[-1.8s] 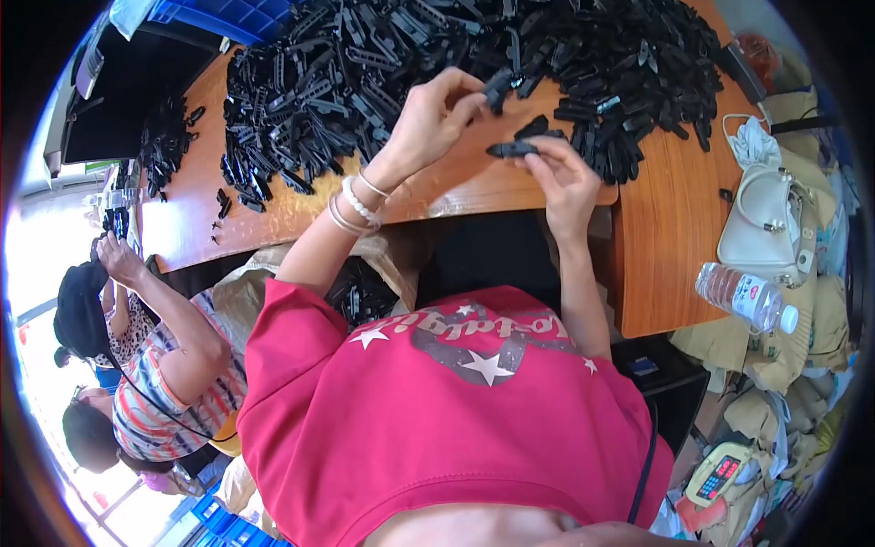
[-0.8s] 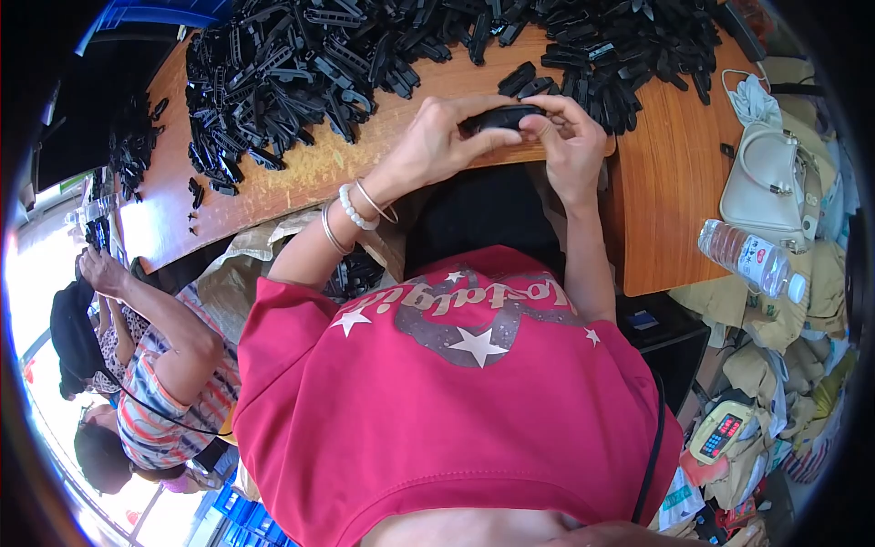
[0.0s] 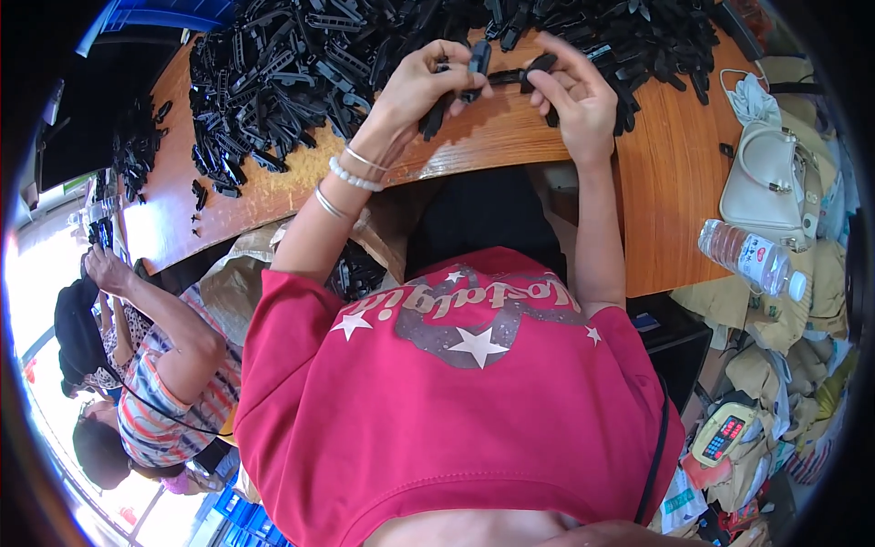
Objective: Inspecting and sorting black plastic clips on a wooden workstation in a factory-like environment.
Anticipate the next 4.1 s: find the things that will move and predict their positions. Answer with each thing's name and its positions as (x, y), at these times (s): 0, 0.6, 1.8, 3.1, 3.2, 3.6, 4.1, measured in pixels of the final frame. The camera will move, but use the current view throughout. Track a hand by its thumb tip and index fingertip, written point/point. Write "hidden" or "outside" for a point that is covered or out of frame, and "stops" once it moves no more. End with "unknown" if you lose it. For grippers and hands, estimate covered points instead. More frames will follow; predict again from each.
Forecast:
black plastic clip body: (476, 68) (494, 85) hidden hidden hidden hidden hidden
black plastic clip lever: (539, 70) (506, 101) hidden hidden hidden hidden hidden
black plastic clip body: hidden hidden hidden (453, 96) (459, 90) (469, 121) (452, 98)
black plastic clip lever: (505, 77) hidden (512, 76) (471, 106) (473, 104) (472, 134) (462, 104)
left hand: (478, 76)/(477, 66) (507, 117)/(494, 93) (317, 152)/(320, 138) (445, 87)/(460, 113) (454, 97)/(461, 115) (469, 148)/(466, 118) (457, 85)/(460, 90)
right hand: (534, 74)/(535, 48) (525, 103)/(522, 93) (531, 70)/(532, 57) (488, 109)/(478, 93) (492, 105)/(485, 86) (482, 141)/(486, 103) (497, 101)/(495, 87)

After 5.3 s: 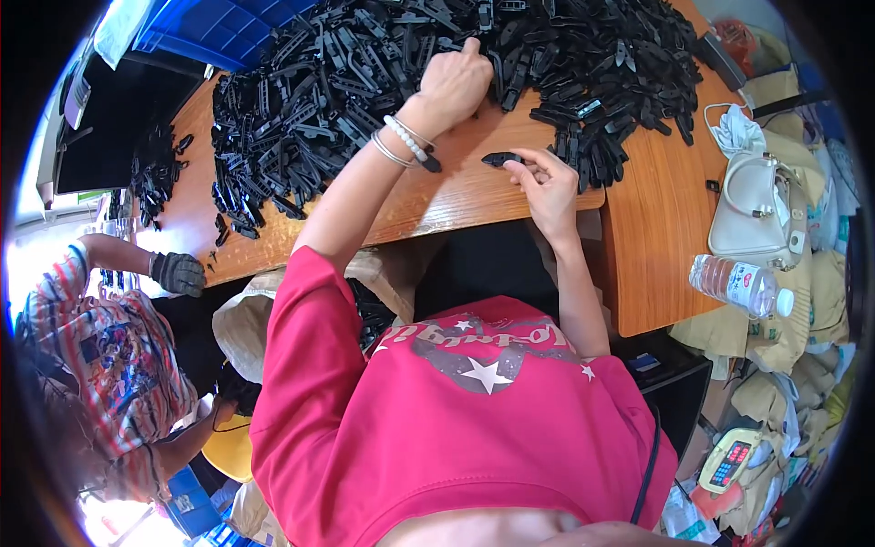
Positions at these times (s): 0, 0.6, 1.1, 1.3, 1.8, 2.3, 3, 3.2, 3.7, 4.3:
black plastic clip body: hidden (485, 109) (511, 144) (515, 156) hidden hidden hidden hidden hidden hidden
black plastic clip lever: (503, 160) (509, 139) (513, 156) (520, 166) hidden hidden hidden hidden hidden hidden
black plastic clip body: hidden hidden hidden (523, 114) (520, 112) (554, 112) (528, 145) (519, 155) (309, 310) hidden
black plastic clip lever: hidden hidden hidden hidden (543, 113) (593, 127) (531, 160) (522, 165) (313, 312) hidden
left hand: (474, 72)/(471, 71) (491, 120)/(493, 108) (516, 173)/(508, 141) (524, 174)/(524, 142) (511, 108)/(515, 87) (544, 113)/(536, 103) (512, 168)/(517, 134) (504, 177)/(510, 142) (317, 314)/(306, 299) (417, 167)/(420, 154)
right hand: (508, 166)/(513, 156) (527, 142)/(523, 126) (526, 157)/(535, 127) (533, 162)/(538, 140) (547, 119)/(553, 110) (591, 133)/(591, 112) (533, 168)/(557, 128) (527, 173)/(543, 144) (555, 127)/(545, 118) (563, 166)/(553, 152)

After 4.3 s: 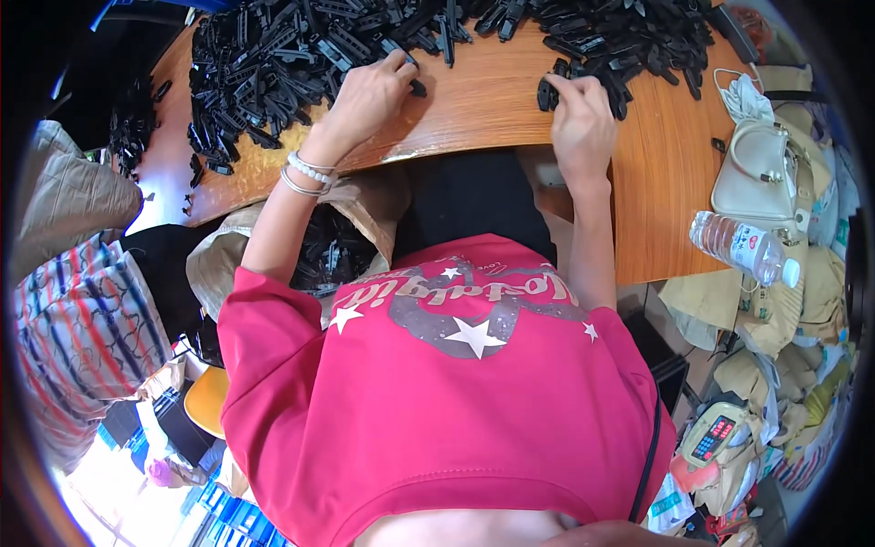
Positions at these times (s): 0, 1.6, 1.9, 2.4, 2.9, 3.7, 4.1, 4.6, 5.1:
black plastic clip body: (401, 57) (470, 85) (424, 79) hidden hidden hidden hidden hidden hidden
black plastic clip lever: (550, 93) (470, 96) (428, 86) hidden hidden hidden hidden hidden hidden
black plastic clip body: hidden hidden hidden (467, 19) (484, 51) (419, 70) (427, 89) (437, 118) hidden
black plastic clip lever: hidden hidden (542, 74) (517, 64) (494, 65) (414, 76) hidden hidden hidden
black plastic clip body: hidden hidden hidden hidden hidden (470, 31) (480, 37) (495, 47) (476, 70)
black plastic clip lever: hidden hidden hidden (533, 40) (533, 40) (535, 40) (539, 42) (508, 56) (480, 78)
left hand: (402, 91)/(406, 78) (462, 111)/(465, 79) (442, 44)/(439, 70) (454, 45)/(457, 38) (484, 63)/(476, 67) (460, 19)/(443, 47) (478, 48)/(471, 36) (502, 71)/(496, 41) (468, 102)/(462, 64)
right hand: (562, 96)/(550, 81) (486, 99)/(498, 76) (535, 79)/(542, 71) (524, 75)/(531, 59) (514, 74)/(511, 53) (533, 47)/(544, 32) (528, 44)/(538, 35) (522, 63)/(527, 50) (501, 81)/(509, 54)

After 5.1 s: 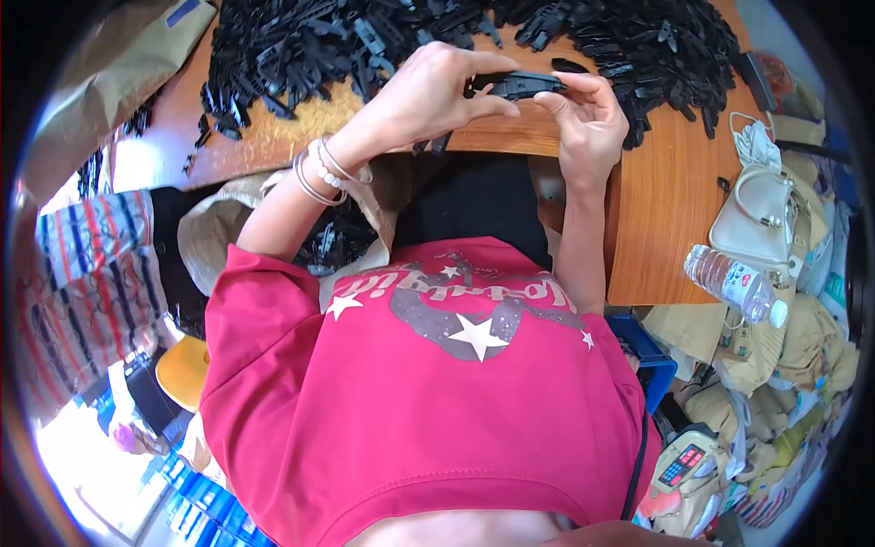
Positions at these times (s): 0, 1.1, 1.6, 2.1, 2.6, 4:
black plastic clip body: hidden hidden (525, 62) (514, 93) (499, 85) hidden
black plastic clip lever: hidden (583, 71) (531, 89) (514, 103) (506, 92) hidden
black plastic clip lever: hidden hidden (578, 73) (578, 73) (578, 73) (520, 94)
left hand: (502, 108)/(502, 70) (494, 51)/(502, 40) (510, 56)/(522, 79) (504, 115)/(509, 83) (502, 55)/(498, 70) (445, 34)/(442, 31)
right hand: (537, 95)/(551, 71) (588, 77)/(590, 56) (539, 93)/(541, 84) (519, 111)/(538, 84) (535, 77)/(539, 67) (522, 100)/(524, 86)

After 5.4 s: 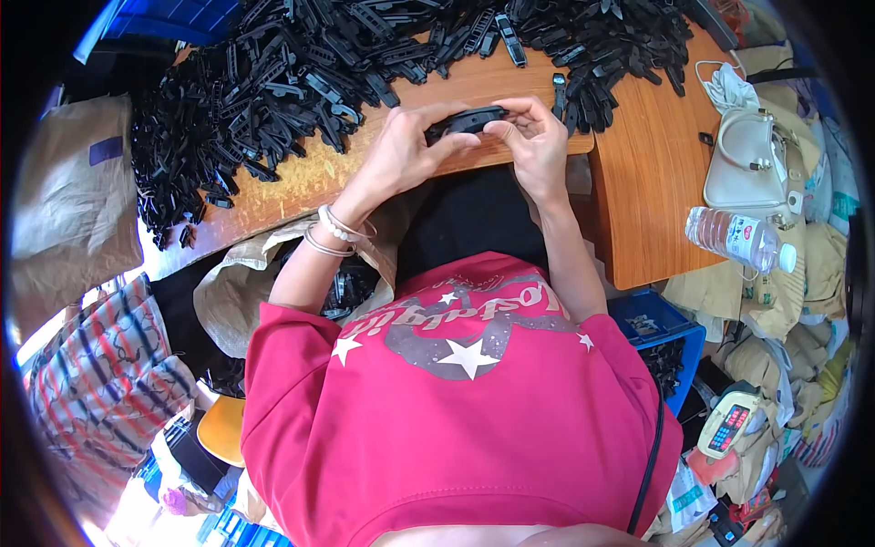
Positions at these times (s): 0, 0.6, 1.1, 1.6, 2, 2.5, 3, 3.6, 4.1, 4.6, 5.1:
black plastic clip body: (465, 118) (424, 125) (392, 133) hidden hidden hidden hidden hidden hidden hidden hidden
black plastic clip lever: (473, 126) (430, 133) (396, 140) hidden hidden hidden hidden hidden hidden hidden hidden
black plastic clip body: hidden (427, 54) (417, 77) (400, 112) (385, 146) (435, 125) (444, 127) (435, 129) (428, 130) hidden hidden
black plastic clip lever: hidden (543, 106) (510, 93) (464, 117) (421, 166) (443, 138) (453, 130) hidden hidden hidden hidden
black plastic clip body: hidden hidden hidden hidden hidden hidden hidden (455, 30) (480, 76) (482, 106) hidden
black plastic clip lever: hidden hidden hidden (527, 75) (527, 75) (527, 75) (527, 75) (535, 78) (489, 105) (488, 116) hidden
left hand: (470, 135)/(464, 105) (420, 60)/(413, 41) (414, 64)/(413, 76) (253, 259)/(248, 247) (376, 172)/(380, 135) (435, 160)/(433, 120) (450, 128)/(453, 122) (462, 43)/(444, 43) (470, 80)/(478, 76) (487, 133)/(479, 95) (330, 255)/(324, 232)
right hand: (485, 124)/(491, 102) (527, 105)/(543, 95) (507, 91)/(504, 77) (478, 107)/(468, 107) (438, 159)/(426, 148) (454, 139)/(456, 124) (478, 108)/(486, 93) (541, 85)/(540, 66) (511, 106)/(505, 95) (499, 114)/(503, 86) (593, 119)/(599, 108)

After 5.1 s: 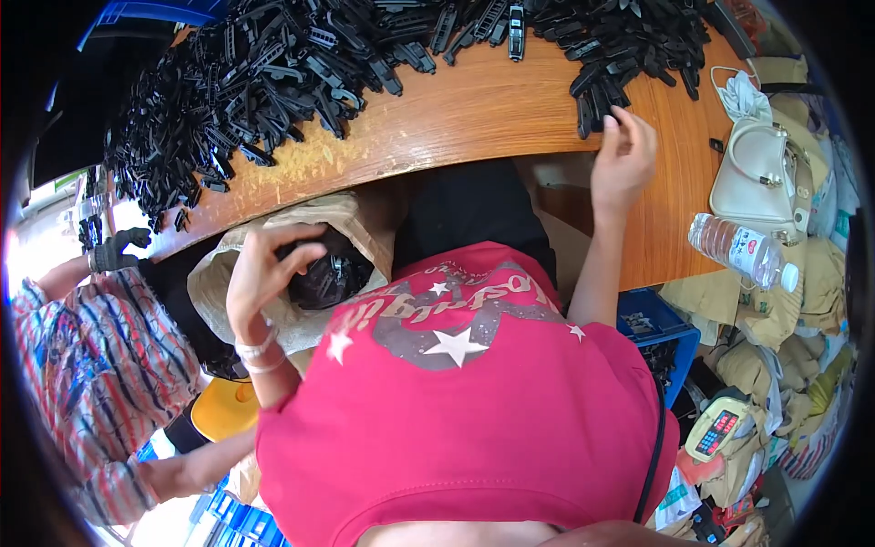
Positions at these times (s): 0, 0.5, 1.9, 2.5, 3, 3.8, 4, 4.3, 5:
black plastic clip body: hidden (414, 56) (471, 107) hidden hidden hidden hidden hidden hidden
black plastic clip lever: hidden (510, 110) (478, 116) hidden hidden hidden hidden hidden hidden
black plastic clip body: hidden hidden hidden (460, 40) (487, 88) hidden hidden hidden hidden
black plastic clip lever: hidden hidden hidden (523, 90) (497, 98) hidden hidden hidden hidden
black plastic clip body: hidden hidden hidden hidden hidden (444, 31) (444, 31) (452, 38) (481, 78)
black plastic clip lever: hidden hidden hidden hidden hidden (537, 73) (535, 72) (544, 84) (487, 92)
left hand: (326, 246)/(321, 222) (394, 53)/(398, 44) (475, 133)/(471, 100) (460, 49)/(446, 43) (502, 115)/(497, 88) (302, 262)/(291, 240) (359, 126)/(363, 111) (432, 42)/(446, 26) (487, 109)/(486, 82)
right hand: (602, 117)/(609, 106) (550, 93)/(552, 81) (494, 114)/(499, 90) (532, 99)/(536, 92) (517, 105)/(515, 87) (564, 72)/(563, 66) (540, 78)/(545, 67) (541, 94)/(552, 82) (504, 102)/(509, 82)

